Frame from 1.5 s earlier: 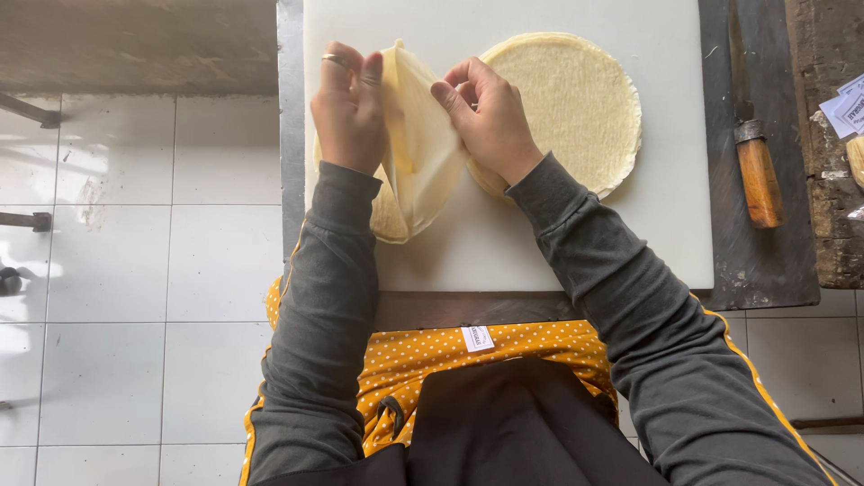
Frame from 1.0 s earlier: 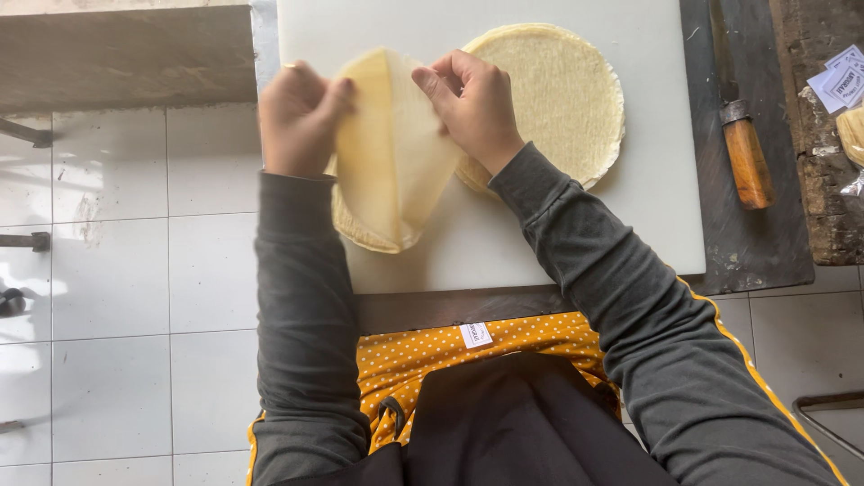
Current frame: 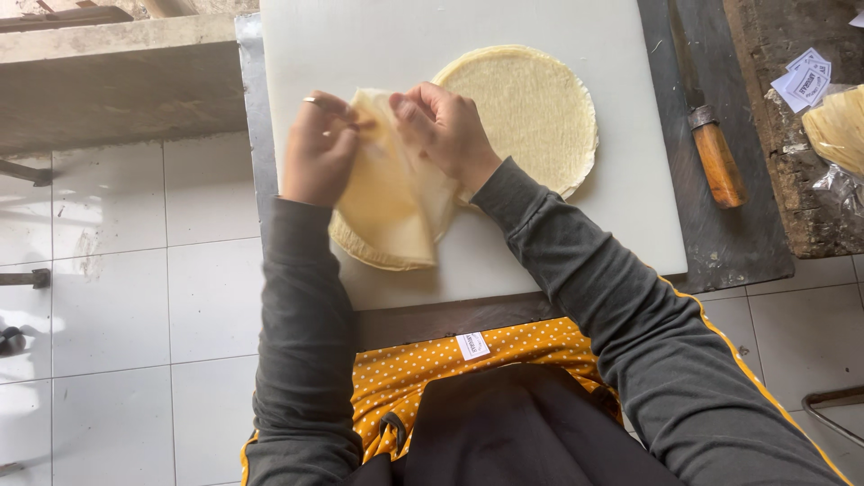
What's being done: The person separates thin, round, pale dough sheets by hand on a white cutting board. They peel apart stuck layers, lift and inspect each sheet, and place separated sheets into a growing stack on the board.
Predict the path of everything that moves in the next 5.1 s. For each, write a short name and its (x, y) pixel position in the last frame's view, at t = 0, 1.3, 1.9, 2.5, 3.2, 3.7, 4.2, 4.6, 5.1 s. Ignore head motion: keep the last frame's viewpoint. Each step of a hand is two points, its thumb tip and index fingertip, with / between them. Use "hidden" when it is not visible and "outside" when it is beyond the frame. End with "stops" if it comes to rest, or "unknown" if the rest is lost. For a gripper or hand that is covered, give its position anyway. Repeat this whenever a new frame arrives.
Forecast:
bunch of stuck round dough sheets: (378, 192) (302, 154) (156, 234) (295, 229) (409, 222) (409, 222) (409, 222) (409, 222) (394, 234)
thin round pale dough sheet: (427, 173) (378, 155) (357, 186) (605, 230) (616, 332) (525, 128) (518, 105) (517, 111) (509, 119)
left hand: (349, 126)/(346, 114) (245, 96)/(249, 95) (16, 242)/(35, 247) (312, 159)/(298, 180) (512, 334)/(499, 313) (448, 71)/(429, 51) (443, 81)/(423, 43) (434, 92)/(421, 52) (402, 195)/(382, 164)
right hand: (392, 108)/(403, 114) (394, 126)/(395, 125) (407, 121)/(412, 123) (564, 191)/(555, 168) (608, 348)/(602, 310) (550, 78)/(556, 61) (559, 69)/(569, 34) (570, 82)/(578, 49) (516, 111)/(525, 67)

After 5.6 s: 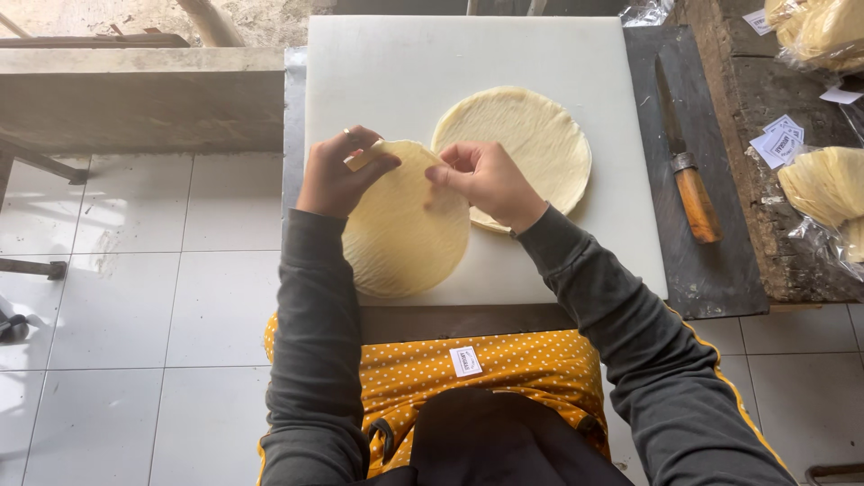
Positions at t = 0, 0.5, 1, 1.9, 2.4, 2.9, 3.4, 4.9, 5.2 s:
bunch of stuck round dough sheets: (398, 220) (369, 206) (390, 231) (381, 228) (379, 229) (391, 240) (402, 239) (451, 228) (444, 240)
left hand: (398, 160)/(383, 145) (440, 203)/(421, 199) (419, 211)/(420, 219) (402, 211)/(407, 200) (414, 210)/(409, 206) (420, 207)/(403, 212) (412, 216)/(405, 207) (378, 190)/(370, 183) (399, 201)/(401, 189)
right hand: (432, 175)/(429, 174) (444, 187)/(438, 190) (430, 214)/(429, 218) (428, 191)/(431, 185) (428, 193)/(425, 185) (428, 204)/(438, 196) (437, 197)/(419, 165) (463, 166)/(452, 155) (422, 213)/(427, 174)

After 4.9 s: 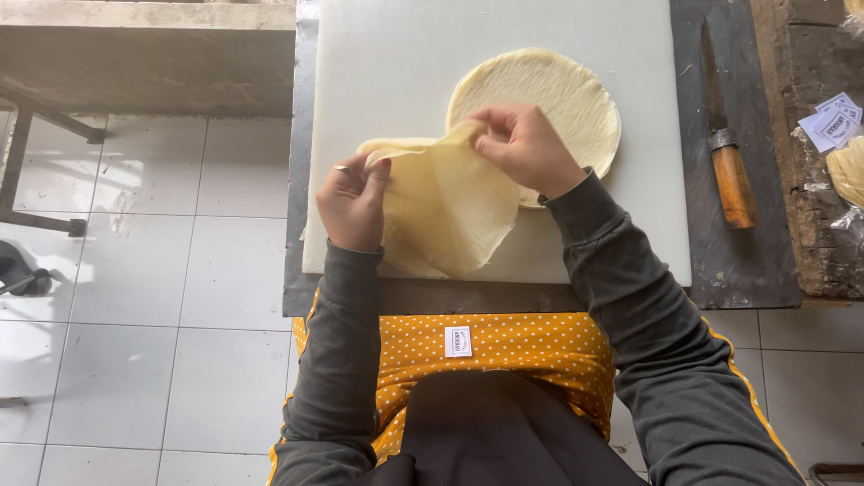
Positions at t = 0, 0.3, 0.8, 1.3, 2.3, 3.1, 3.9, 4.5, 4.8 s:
bunch of stuck round dough sheets: (456, 203) (450, 214) (456, 200) (445, 227) (460, 228) (452, 219) (498, 276) (523, 297) (554, 283)
thin round pale dough sheet: (405, 209) (415, 221) (411, 213) (410, 217) (415, 231) (410, 225) (439, 302) (434, 332) (427, 329)
left hand: (384, 161)/(376, 152) (405, 174)/(408, 161) (402, 163)/(396, 165) (432, 195)/(404, 172) (412, 173)/(380, 148) (390, 192)/(393, 181) (447, 311)/(443, 261) (446, 312)/(442, 292) (430, 302)/(424, 293)
right hand: (475, 140)/(464, 127) (428, 187)/(436, 146) (461, 137)/(462, 138) (429, 168)/(433, 159) (438, 162)/(442, 155) (438, 203)/(440, 185) (507, 265)/(499, 256) (542, 277)/(534, 258) (615, 258)/(607, 246)

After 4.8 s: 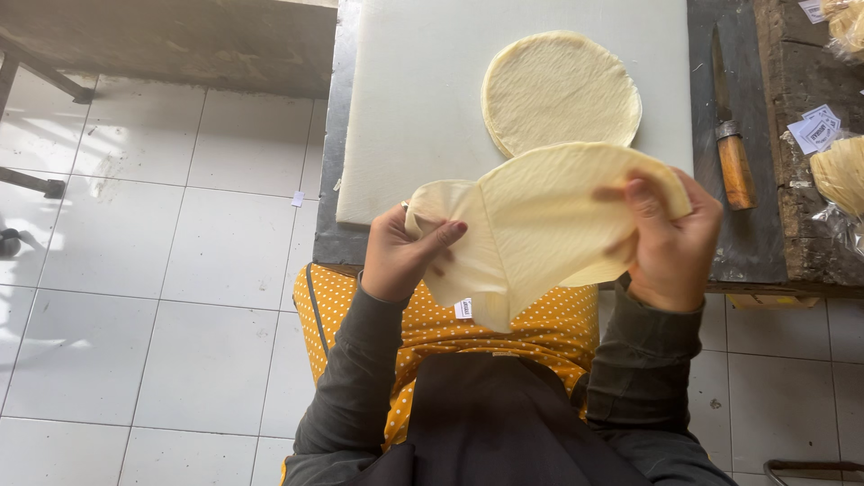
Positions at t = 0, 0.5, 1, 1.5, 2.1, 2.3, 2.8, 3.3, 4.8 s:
bunch of stuck round dough sheets: (574, 213) (656, 197) (463, 129) (407, 173) (407, 173) (407, 173) (407, 173) (414, 170) (424, 174)
thin round pale dough sheet: (456, 250) (418, 238) (279, 257) (511, 283) (615, 34) (575, 90) stops
left hand: (459, 227)/(451, 222) (392, 230)/(388, 224) (264, 229)/(267, 215) (507, 295)/(508, 289) (561, 71)/(560, 64) (524, 146)/(528, 142) (521, 149)/(521, 137) (482, 197)/(474, 196) (474, 217)/(474, 204)
right hand: (636, 178)/(626, 176) (753, 168)/(749, 158) (542, 100)/(554, 66) (522, 295)/(504, 230) (657, 62)/(661, 63) (607, 140)/(595, 137) (608, 158)/(596, 150) (514, 195)/(513, 187) (484, 221)/(493, 206)

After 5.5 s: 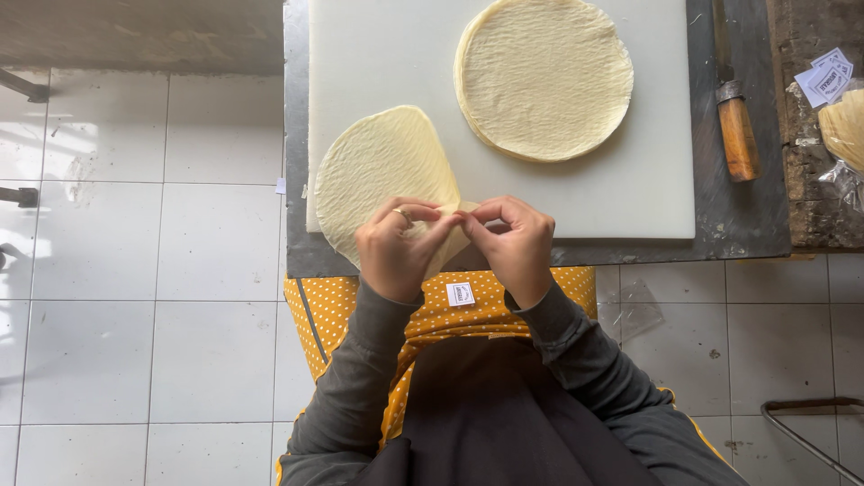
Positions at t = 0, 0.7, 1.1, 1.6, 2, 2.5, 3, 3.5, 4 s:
bunch of stuck round dough sheets: (386, 186) (390, 199) (413, 213) (430, 211) (433, 211) (441, 218) (444, 219) (452, 223) (453, 233)
thin round pale dough sheet: hidden (461, 242) (473, 251) (482, 246) (482, 246) (500, 237) (487, 243) (498, 230) (490, 270)
left hand: (453, 218)/(436, 214) (437, 220)/(441, 204) (440, 217)/(415, 184) (439, 220)/(440, 213) (449, 227)/(465, 218) (437, 209)/(433, 206) (501, 243)/(479, 219) (447, 217)/(437, 207) (510, 247)/(472, 224)
right hand: (461, 216)/(473, 214) (467, 214)/(460, 200) (475, 216)/(489, 191) (495, 205)/(499, 208) (492, 210)/(484, 199) (527, 198)/(524, 207) (490, 212)/(490, 213) (525, 202)/(517, 216) (499, 218)/(485, 219)

